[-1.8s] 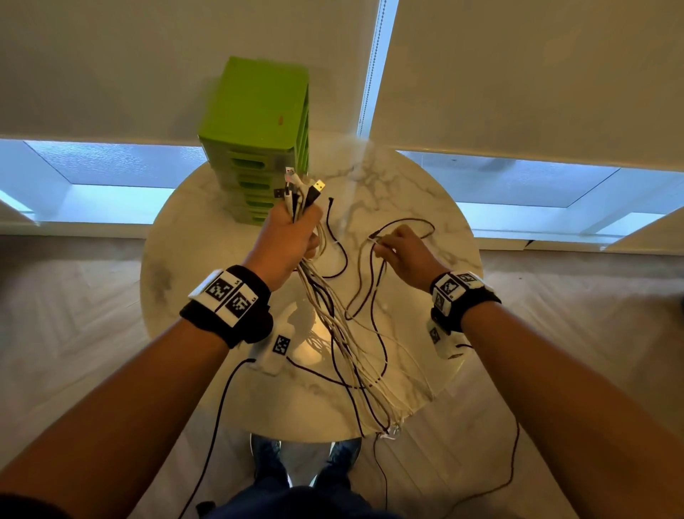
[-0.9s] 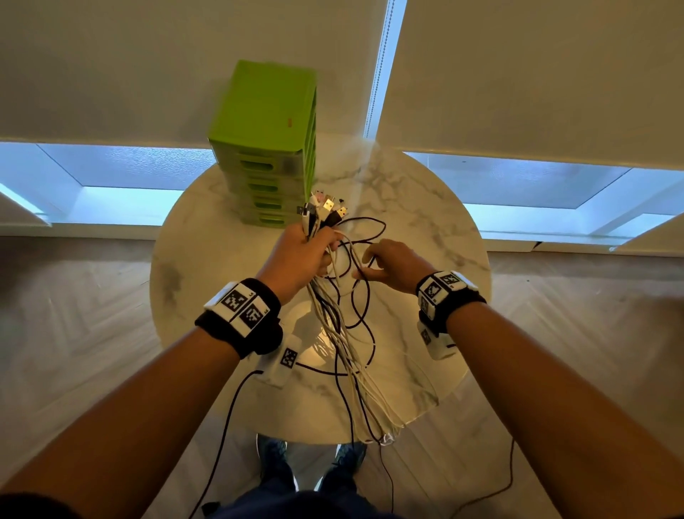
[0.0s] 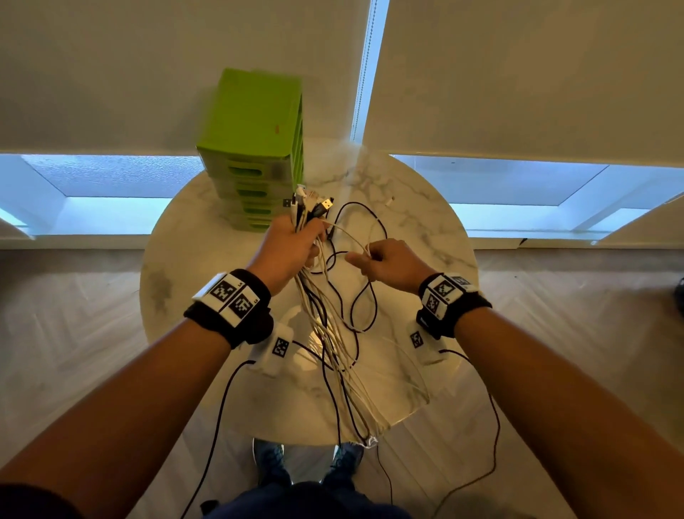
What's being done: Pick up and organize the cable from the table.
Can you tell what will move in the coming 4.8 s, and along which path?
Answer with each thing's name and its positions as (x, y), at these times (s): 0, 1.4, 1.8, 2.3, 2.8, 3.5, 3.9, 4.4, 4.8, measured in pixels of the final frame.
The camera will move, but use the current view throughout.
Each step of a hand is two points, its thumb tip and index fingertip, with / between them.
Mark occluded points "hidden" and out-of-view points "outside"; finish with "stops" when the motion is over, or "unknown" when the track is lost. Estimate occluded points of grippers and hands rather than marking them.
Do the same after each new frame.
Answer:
bundle of white and black cables: (315, 294) (470, 368) (480, 372) (469, 371) (469, 371) (459, 366) (490, 377) (487, 343) (479, 354)
left hand: (320, 223)/(325, 234) (529, 334)/(531, 327) (539, 339)/(534, 332) (522, 320)/(506, 326) (516, 318)/(516, 326) (507, 306)/(502, 318) (552, 314)/(538, 340) (540, 278)/(523, 307) (550, 285)/(526, 309)
right hand: (350, 254)/(366, 271) (551, 428)/(553, 434) (511, 361)/(502, 370) (505, 424)/(510, 390) (478, 372)/(484, 343) (550, 355)/(544, 366) (459, 417)/(458, 337) (466, 371)/(485, 384) (459, 410)/(474, 413)

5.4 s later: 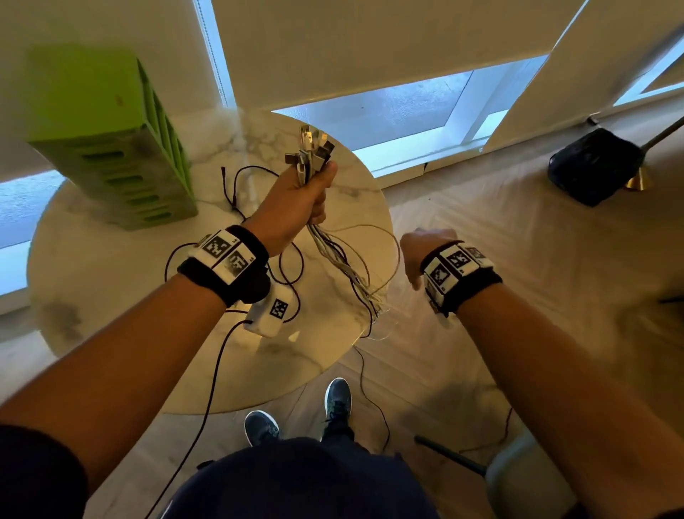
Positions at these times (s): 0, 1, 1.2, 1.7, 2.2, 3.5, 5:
bundle of white and black cables: (329, 246) (279, 245) (276, 246) (332, 241) (297, 251) (285, 260) (243, 262)
black cable with angled plug: (242, 214) (242, 214) (242, 214) (242, 214) (242, 214) (242, 214) (255, 234)
left hand: (331, 167)/(320, 186) (273, 171)/(261, 194) (252, 162)/(240, 186) (317, 138)/(308, 163) (258, 171)/(258, 193) (246, 179)/(244, 208) (206, 202)/(203, 211)
right hand: (414, 275)/(413, 256) (261, 286)/(265, 246) (286, 283)/(293, 280) (383, 332)/(375, 287) (344, 284)/(344, 284) (314, 252)/(306, 231) (229, 197)/(238, 192)

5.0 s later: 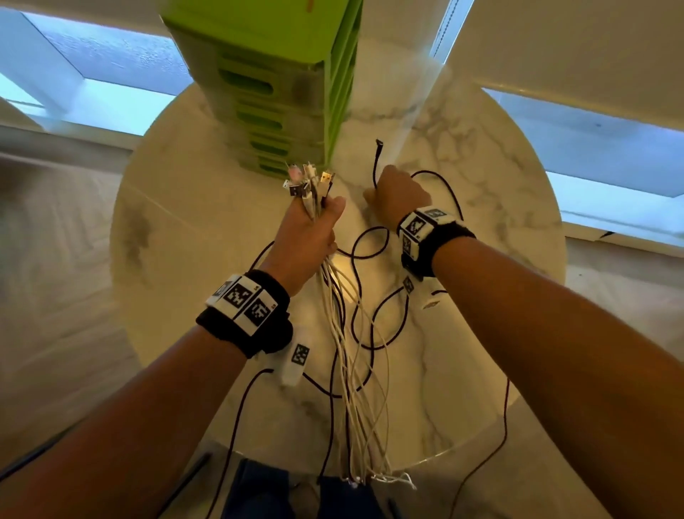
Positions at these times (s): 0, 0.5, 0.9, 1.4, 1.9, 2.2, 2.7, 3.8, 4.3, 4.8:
bundle of white and black cables: (337, 305) (338, 318) (311, 341) (268, 357) (263, 371) (247, 361) (198, 323) (343, 454) (393, 488) outside
black cable with angled plug: (371, 246) (394, 314) (382, 318) (386, 322) (372, 310) (369, 303) (383, 313) (468, 485) (541, 493) (579, 489)
left hand: (339, 200)/(328, 211) (340, 190)/(335, 212) (284, 173)/(295, 223) (252, 178)/(226, 214) (308, 193)/(315, 212) (294, 179)/(292, 219) (197, 150)/(189, 129) (473, 410)/(455, 416) (551, 461)/(534, 449) (626, 474)/(615, 479)
right hand: (369, 190)/(382, 187) (345, 231)/(349, 228) (327, 313)/(326, 311) (401, 278)/(401, 294) (347, 210)/(358, 197) (339, 221)/(354, 194) (413, 306)/(407, 310) (476, 433)/(479, 434) outside/(517, 469) (601, 487)/(570, 477)

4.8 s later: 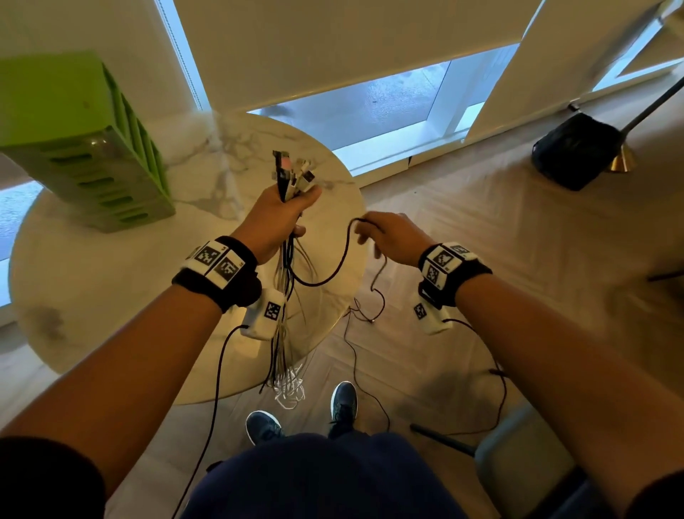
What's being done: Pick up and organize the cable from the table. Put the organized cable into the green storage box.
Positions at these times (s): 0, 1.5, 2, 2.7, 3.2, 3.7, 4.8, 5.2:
bundle of white and black cables: (289, 270) (270, 252) (286, 187) (172, 214) (44, 263) outside (139, 252) (136, 256)
black cable with angled plug: (355, 230) (313, 266) hidden hidden hidden hidden hidden hidden
left hand: (318, 188)/(316, 192) (266, 142)/(262, 166) (250, 127)/(258, 176) (179, 139)/(169, 171) (8, 240)/(14, 206) outside (3, 141)/(43, 148) (46, 141)/(76, 146)
right hand: (359, 222)/(356, 233) (313, 273)/(309, 212) (289, 198)/(300, 209) (146, 227)/(172, 233) outside outside (52, 212)/(67, 218) (51, 224)/(86, 235)

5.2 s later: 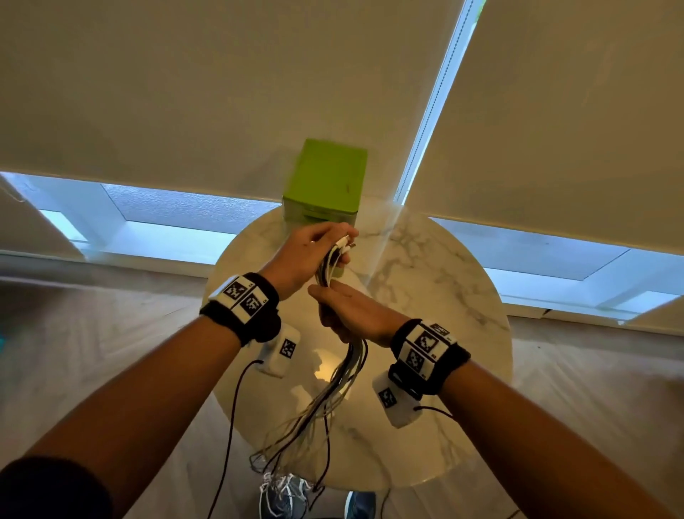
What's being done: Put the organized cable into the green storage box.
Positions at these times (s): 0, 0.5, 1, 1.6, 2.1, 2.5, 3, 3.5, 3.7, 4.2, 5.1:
bundle of white and black cables: (347, 337) (342, 336) (310, 323) (341, 325) (357, 342) (326, 300) (332, 318) (355, 302) (364, 302) (360, 299) (341, 298)
left hand: (341, 226)/(354, 236) (332, 222)/(337, 221) (323, 292)/(331, 290) (326, 343)/(315, 343) (327, 348)/(324, 350) (313, 292)/(317, 285) (316, 290)/(318, 295) (341, 273)/(338, 274) (353, 274)/(345, 263) (391, 273)/(358, 264) (359, 257)/(337, 257)
right hand: (311, 284)/(328, 304) (302, 278)/(317, 300) (300, 218)/(309, 255) (332, 255)/(340, 272) (354, 288)/(365, 308) (325, 326)/(333, 332) (305, 327)/(310, 332) (330, 303)/(335, 298) (334, 311)/(349, 321) (341, 313)/(338, 310) (317, 308)/(309, 299)

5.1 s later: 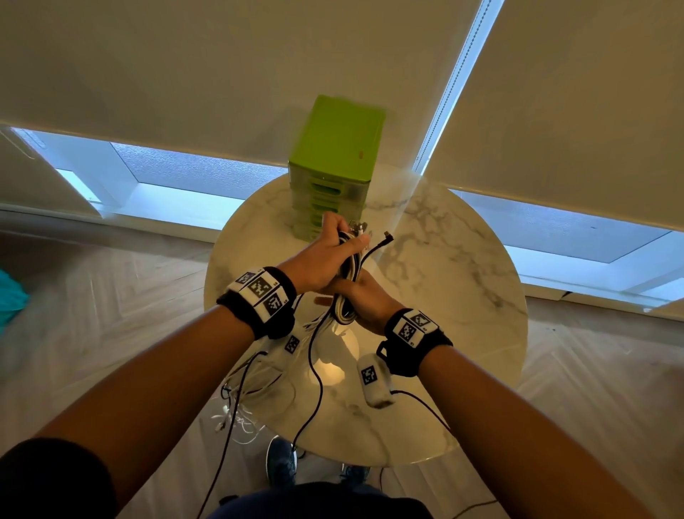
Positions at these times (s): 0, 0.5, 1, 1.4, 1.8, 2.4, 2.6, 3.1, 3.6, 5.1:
bundle of white and black cables: (347, 276) (360, 263) (358, 234) (373, 237) (366, 290) (365, 291) (363, 289) (362, 286) (362, 291) (343, 298)
left hand: (368, 233)/(344, 232) (350, 276)/(344, 253) (358, 303)/(341, 303) (352, 331)/(345, 331) (352, 309)/(347, 293) (340, 282)/(338, 280) (335, 285)/(334, 280) (348, 260)/(341, 266) (343, 264)/(348, 242) (359, 258)/(339, 254)
right hand: (320, 285)/(313, 275) (335, 258)/(337, 271) (335, 228)/(325, 239) (352, 234)/(362, 249) (345, 317)/(360, 316) (353, 310)/(352, 311) (356, 305)/(357, 314) (338, 309)/(352, 305) (340, 315)/(328, 281) (315, 306)/(310, 282)

